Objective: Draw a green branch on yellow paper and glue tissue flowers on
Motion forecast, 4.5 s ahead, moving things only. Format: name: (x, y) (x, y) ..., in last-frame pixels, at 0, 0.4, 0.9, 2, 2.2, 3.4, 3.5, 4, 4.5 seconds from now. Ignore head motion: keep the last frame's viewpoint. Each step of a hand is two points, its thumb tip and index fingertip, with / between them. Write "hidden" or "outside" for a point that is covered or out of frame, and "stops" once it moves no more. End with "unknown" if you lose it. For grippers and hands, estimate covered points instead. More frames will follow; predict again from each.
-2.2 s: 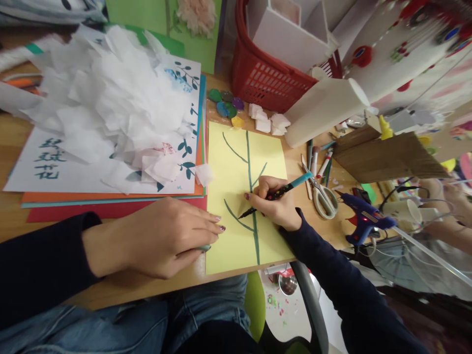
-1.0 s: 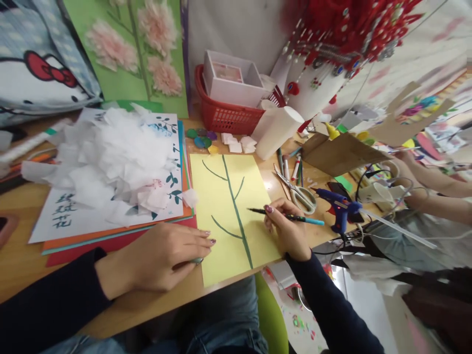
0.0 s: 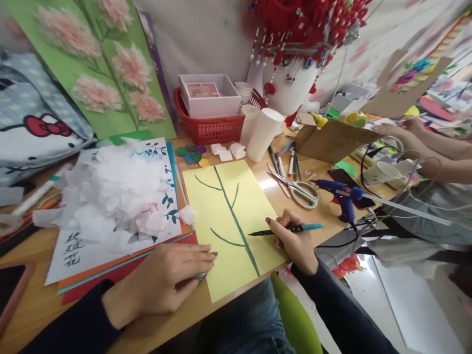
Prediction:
black brush marker with teal end: (286, 230) (298, 242) (281, 222) (287, 211) (286, 210) (284, 216) (284, 216) (282, 224) (281, 226)
left hand: (194, 272)/(216, 271) (197, 263)/(217, 259) stops
right hand: (266, 218)/(284, 233) (276, 233)/(296, 247) (261, 209)/(276, 225) (272, 197)/(281, 214) (271, 196)/(279, 213) (266, 203)/(278, 220) (266, 204)/(278, 221) (263, 211)/(275, 228) (264, 214)/(274, 229)

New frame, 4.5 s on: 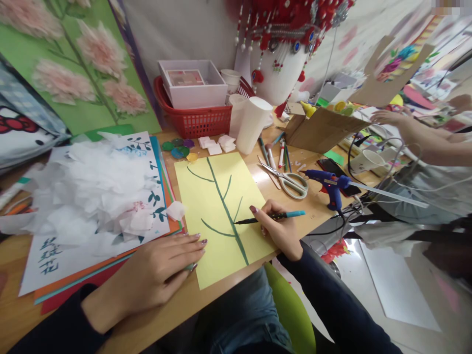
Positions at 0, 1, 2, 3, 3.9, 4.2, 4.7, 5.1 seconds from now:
black brush marker with teal end: (271, 217) (280, 188) (267, 184) (266, 188) (268, 190) (268, 193) (269, 192) (268, 198)
left hand: (184, 261)/(207, 255) (185, 272)/(207, 273) stops
right hand: (253, 206)/(264, 221) (258, 196)/(271, 203) (248, 190)/(257, 194) (248, 193)/(257, 198) (248, 195)/(258, 200) (247, 199)/(257, 204) (247, 197)/(257, 203) (246, 203)/(256, 209)

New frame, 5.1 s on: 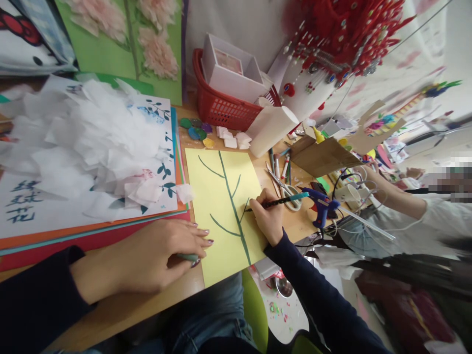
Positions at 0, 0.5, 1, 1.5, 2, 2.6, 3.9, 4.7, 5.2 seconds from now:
black brush marker with teal end: (278, 202) (279, 203) (275, 208) (277, 209) (275, 210) (289, 212) (269, 164) (251, 159) (250, 159)
right hand: (254, 201)/(263, 209) (254, 201)/(265, 210) (251, 208)/(261, 216) (250, 210)/(261, 218) (249, 211)/(260, 219) (257, 203)/(272, 218) (246, 161)/(260, 171) (236, 161)/(245, 164) (236, 160)/(245, 164)

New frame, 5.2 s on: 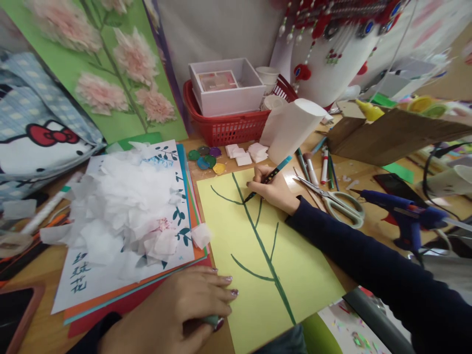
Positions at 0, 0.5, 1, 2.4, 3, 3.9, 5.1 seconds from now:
black brush marker with teal end: (268, 179) (268, 179) (267, 177) (263, 179) (261, 180) (271, 171) (280, 293)
green marker cap: (211, 320) (211, 320) (211, 319) (210, 319) (210, 318) (212, 303) (214, 272)
left hand: (204, 312)/(232, 318) (206, 314)/(234, 319) (208, 315)/(233, 320) (206, 318)/(232, 321) (209, 317)/(232, 320) (219, 306)/(233, 306) (211, 315)/(217, 289)
right hand: (250, 184)/(262, 185) (248, 184)/(262, 186) (244, 180)/(261, 182) (242, 185)/(257, 187) (237, 183)/(254, 186) (249, 167)/(266, 177) (280, 274)/(289, 306)

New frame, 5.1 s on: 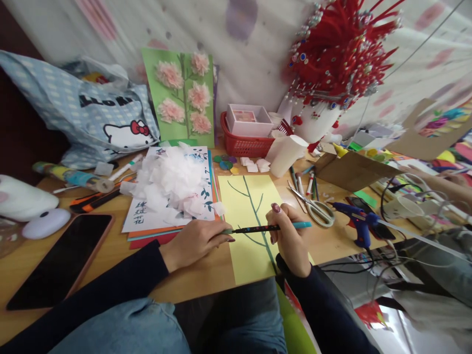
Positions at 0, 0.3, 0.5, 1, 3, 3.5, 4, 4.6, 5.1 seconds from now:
black brush marker with teal end: (271, 227) (264, 226) (260, 227) (261, 228) (291, 207) stops
green marker cap: (227, 231) (227, 233) (231, 233) (230, 234) (288, 186) hidden hidden hidden hidden
blue hot glue gun: (358, 218) (358, 218) (358, 218) (358, 218) hidden (258, 173) (272, 174) (268, 173) (255, 175)
left hand: (232, 234)/(231, 235) (231, 235)/(226, 238) (228, 237)/(221, 241) (226, 237)/(223, 241) (224, 239)/(236, 237) (229, 238)/(232, 226) (220, 202)/(218, 203) (188, 187)/(184, 188) (229, 236)/(236, 224)
right hand: (274, 205)/(276, 230) (265, 201)/(258, 230) (258, 198)/(249, 230) (255, 204)/(246, 235) unknown

